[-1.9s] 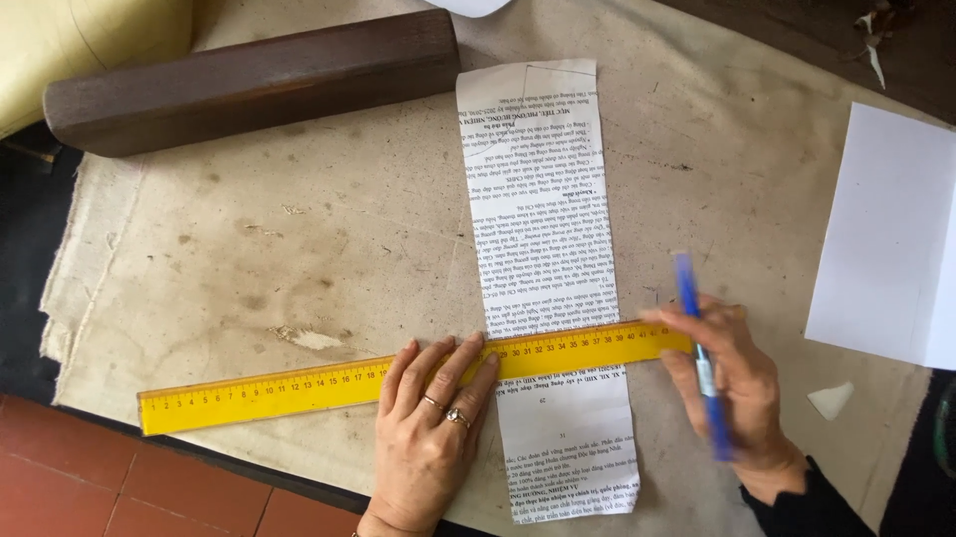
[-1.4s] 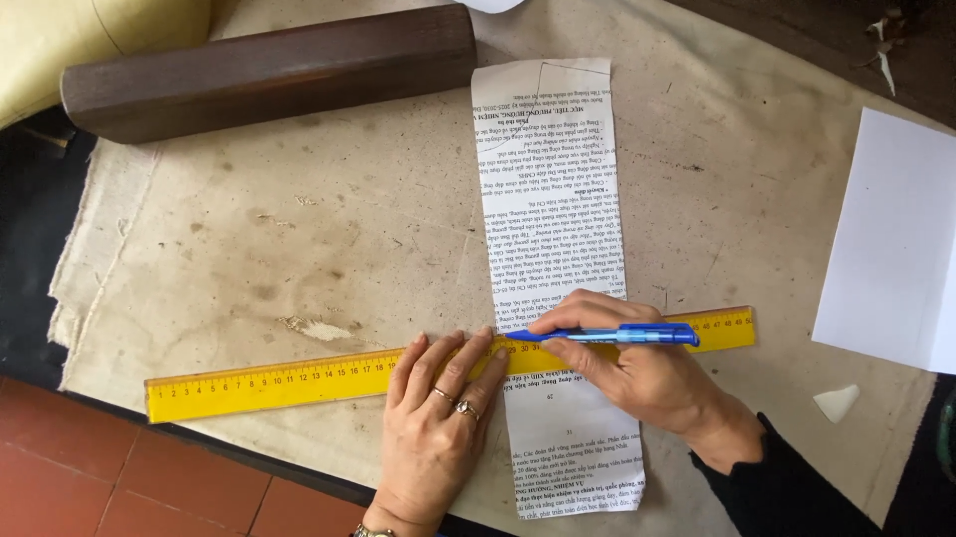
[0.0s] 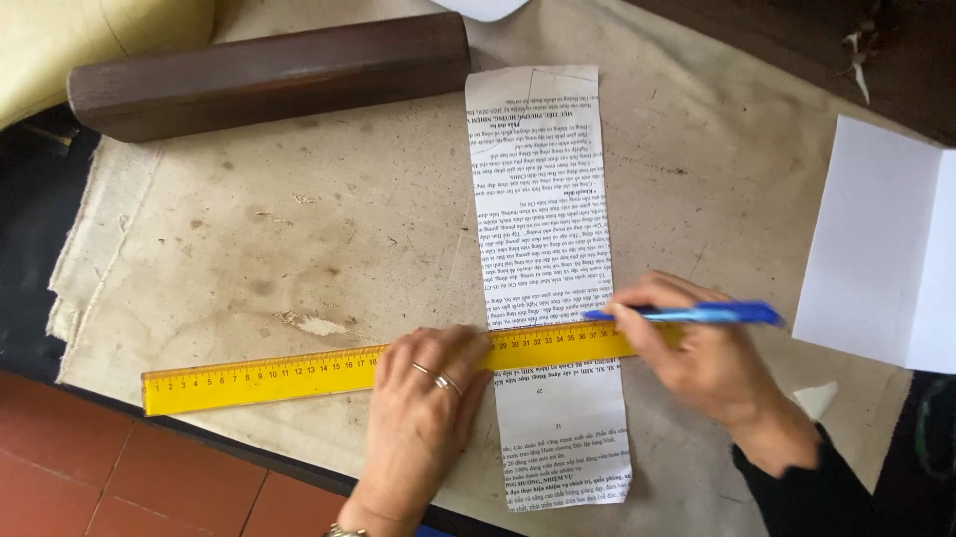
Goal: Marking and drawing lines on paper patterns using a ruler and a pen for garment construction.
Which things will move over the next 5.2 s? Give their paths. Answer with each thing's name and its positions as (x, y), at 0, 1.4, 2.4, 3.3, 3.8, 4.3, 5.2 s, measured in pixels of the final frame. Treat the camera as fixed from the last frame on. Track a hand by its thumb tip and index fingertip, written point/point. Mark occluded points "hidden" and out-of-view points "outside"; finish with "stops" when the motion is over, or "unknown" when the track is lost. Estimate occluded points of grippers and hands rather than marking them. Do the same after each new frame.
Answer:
yellow ruler: (441, 358) (442, 439) stops
blue ballpoint pen: (684, 315) (605, 359) stops
left hand: (488, 368)/(482, 338) (489, 427)/(484, 402) (496, 426)/(487, 402) stops
right hand: (617, 318)/(602, 316) (568, 372)/(567, 326) (568, 367)/(568, 324) stops

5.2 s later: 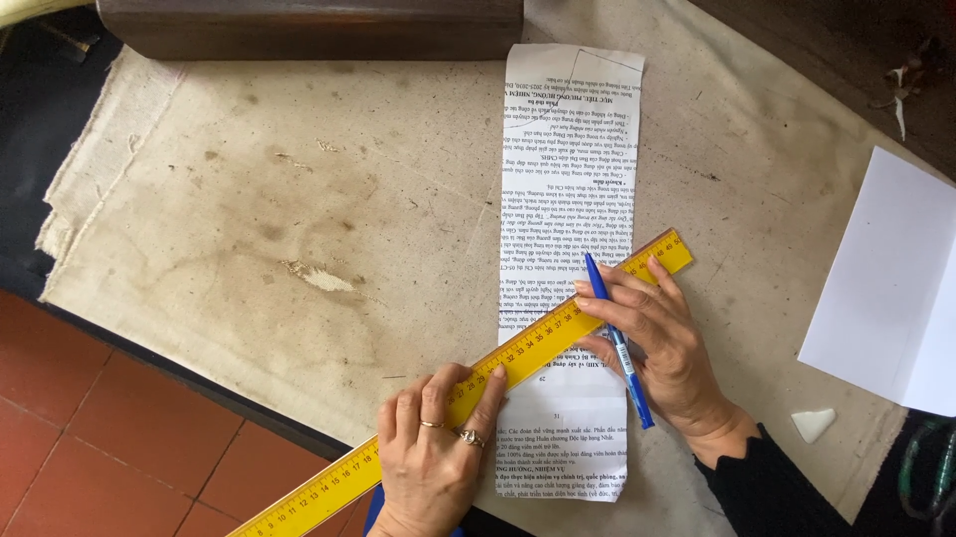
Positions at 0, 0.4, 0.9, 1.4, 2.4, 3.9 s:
blue ballpoint pen: (618, 340) (617, 338) (626, 332) (634, 266) (592, 268) (656, 422)
left hand: (495, 396)/(502, 368) (500, 418)/(506, 370) (553, 416)/(549, 352) (563, 415)/(556, 364) (567, 418)/(554, 384) outside
right hand: (576, 346)/(586, 303) (577, 345)/(585, 302) (589, 334)/(590, 291) (584, 291)/(569, 288) (549, 299)/(549, 310) (601, 403)/(642, 376)

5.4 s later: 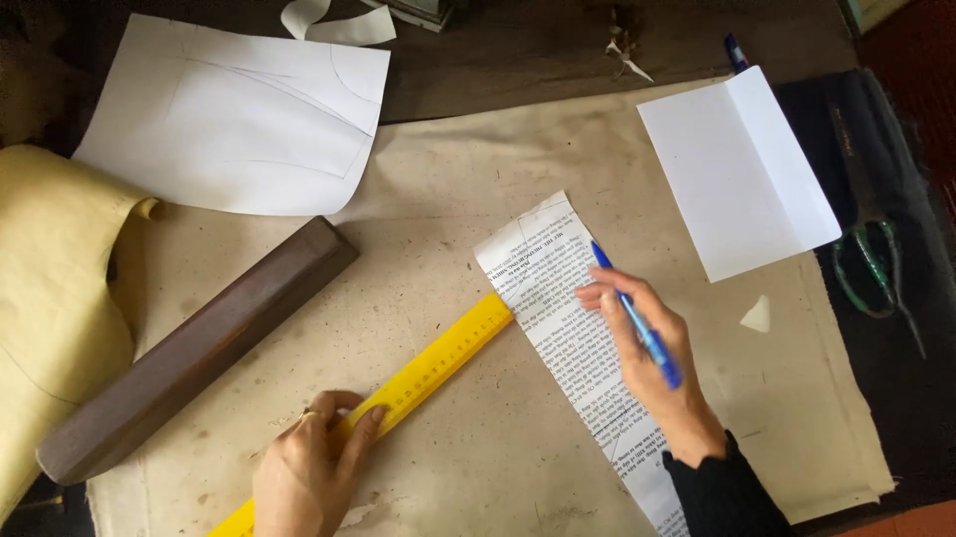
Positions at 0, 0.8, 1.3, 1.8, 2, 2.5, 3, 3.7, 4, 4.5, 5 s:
yellow ruler: (336, 440) (380, 397) (371, 400) (372, 400) (372, 400) (374, 404) (373, 236) (695, 286) (594, 287) (589, 381) (493, 408)
blue ballpoint pen: (635, 315) (641, 292) (641, 292) (639, 292) (637, 291) (638, 293) (661, 342) (850, 450) (793, 406) (750, 418) (592, 385)
printed paper strip: (599, 367) (599, 367) (599, 367) (599, 367) (599, 367) (599, 367) (599, 367) (599, 367) (631, 378) (546, 364) (479, 373)
left hand: (379, 413)/(360, 412) (429, 365)/(397, 383) (421, 372)/(392, 387) (417, 374)/(390, 388) (418, 374)/(389, 390) (418, 376)/(388, 392) (360, 215)/(357, 233) (468, 253)/(464, 265) (490, 259)/(465, 240) (352, 412)/(354, 438) (310, 535)/(289, 527)
right hand: (605, 304)/(587, 279) (599, 288)/(588, 279) (598, 293)/(589, 283) (596, 293)/(586, 285) (595, 293)/(586, 287) (596, 295)/(585, 292) (623, 311)/(590, 298) (772, 433)/(808, 393) (722, 403)/(747, 357) (692, 422)/(696, 375) (566, 409)/(544, 363)

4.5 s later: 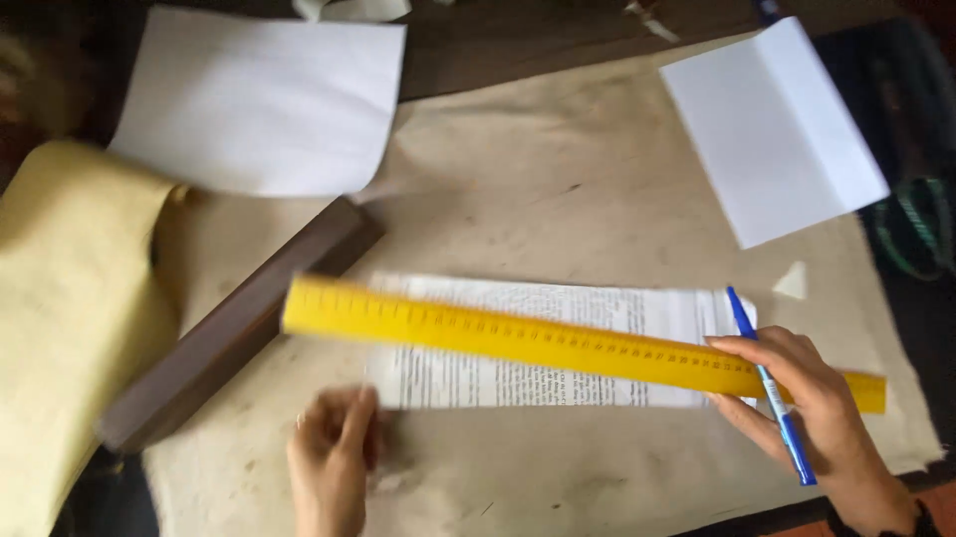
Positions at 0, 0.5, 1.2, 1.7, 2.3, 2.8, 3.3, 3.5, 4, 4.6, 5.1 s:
yellow ruler: (605, 354) (510, 383) (483, 399) (493, 389) (488, 389) (479, 392) (479, 392) (479, 392) (479, 390) (491, 388) (491, 386)
blue ballpoint pen: (771, 386) (608, 358) (645, 380) (645, 375) stops
printed paper strip: (560, 337) (500, 345) stops
left hand: (372, 387)/(375, 411) (337, 501)/(317, 493) (378, 446)/(370, 419) (377, 439)/(373, 411) stops
right hand: (710, 393)/(715, 345) (583, 383)/(559, 337) (600, 391)/(604, 351) (603, 385)/(606, 348) stops

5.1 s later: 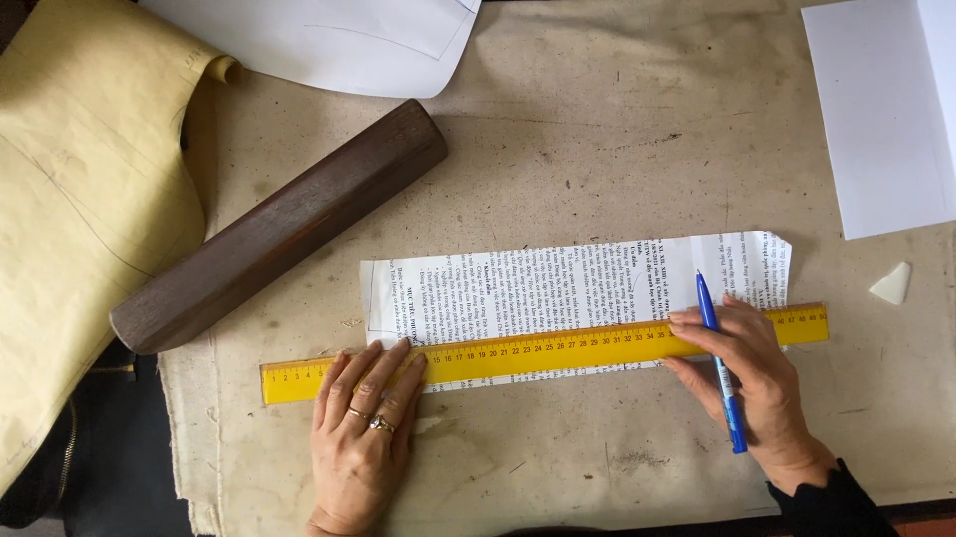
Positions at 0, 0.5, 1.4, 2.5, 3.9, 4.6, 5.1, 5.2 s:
yellow ruler: (547, 352) (537, 354) (536, 352) (552, 352) (247, 360) (259, 372) (256, 384) (273, 372)
blue ballpoint pen: (720, 361) (722, 362) (719, 321) (704, 339) (683, 269) (625, 148) (577, 51) (641, 134)
printed paper strip: (578, 309) (578, 309) (578, 309) (578, 309) (567, 326) (659, 341) stops
white sheet with drawn pattern: (324, 21) (324, 21) (324, 21) (324, 21) (324, 21) (324, 21) outside (471, 1)
left hand: (416, 387)/(421, 358) (487, 418)/(447, 357) (540, 463)/(537, 347) (461, 385)/(446, 330) (227, 349)/(246, 318) (236, 360)/(254, 335) (230, 384)/(235, 360) (251, 378)/(245, 346)
right hand: (669, 365)/(686, 328) (667, 364)/(684, 329) (667, 328)/(646, 316) (663, 381)/(653, 312) (643, 300)/(650, 275) (578, 184)/(565, 120) (541, 72)/(523, 31) (596, 150)/(587, 99)

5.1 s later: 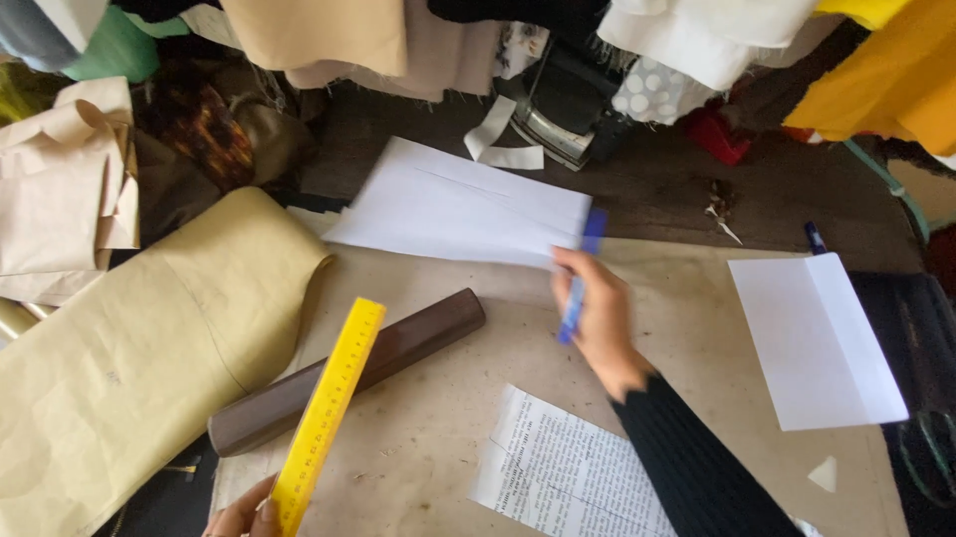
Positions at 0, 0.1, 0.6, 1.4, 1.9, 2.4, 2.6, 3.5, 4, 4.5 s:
yellow ruler: (287, 500) (307, 490) (441, 479) (439, 438) (434, 442) (368, 501) outside outside outside outside
blue ballpoint pen: (581, 279) (622, 336) (713, 512) (733, 444) (682, 363) (820, 397) (821, 440) (573, 392) (574, 393) (568, 399)
white sheet with drawn pattern: (466, 206) (516, 239) (524, 306) (524, 306) (520, 302) (673, 289) (710, 299) stops
left hand: (268, 496)/(273, 473) (289, 492)/(290, 461) (475, 466)/(468, 439) (482, 423)/(455, 423) (483, 425)/(453, 428) (404, 465)/(385, 469) (384, 529)/(376, 514) outside stops
right hand: (557, 286)/(548, 264) (592, 340)/(587, 309) (671, 499)/(670, 470) (693, 430)/(695, 410) (642, 368)/(665, 362) (772, 384)/(796, 377) (783, 419)/(790, 409) (542, 401)/(535, 387) (543, 402)/(535, 394) (539, 404)/(531, 399)

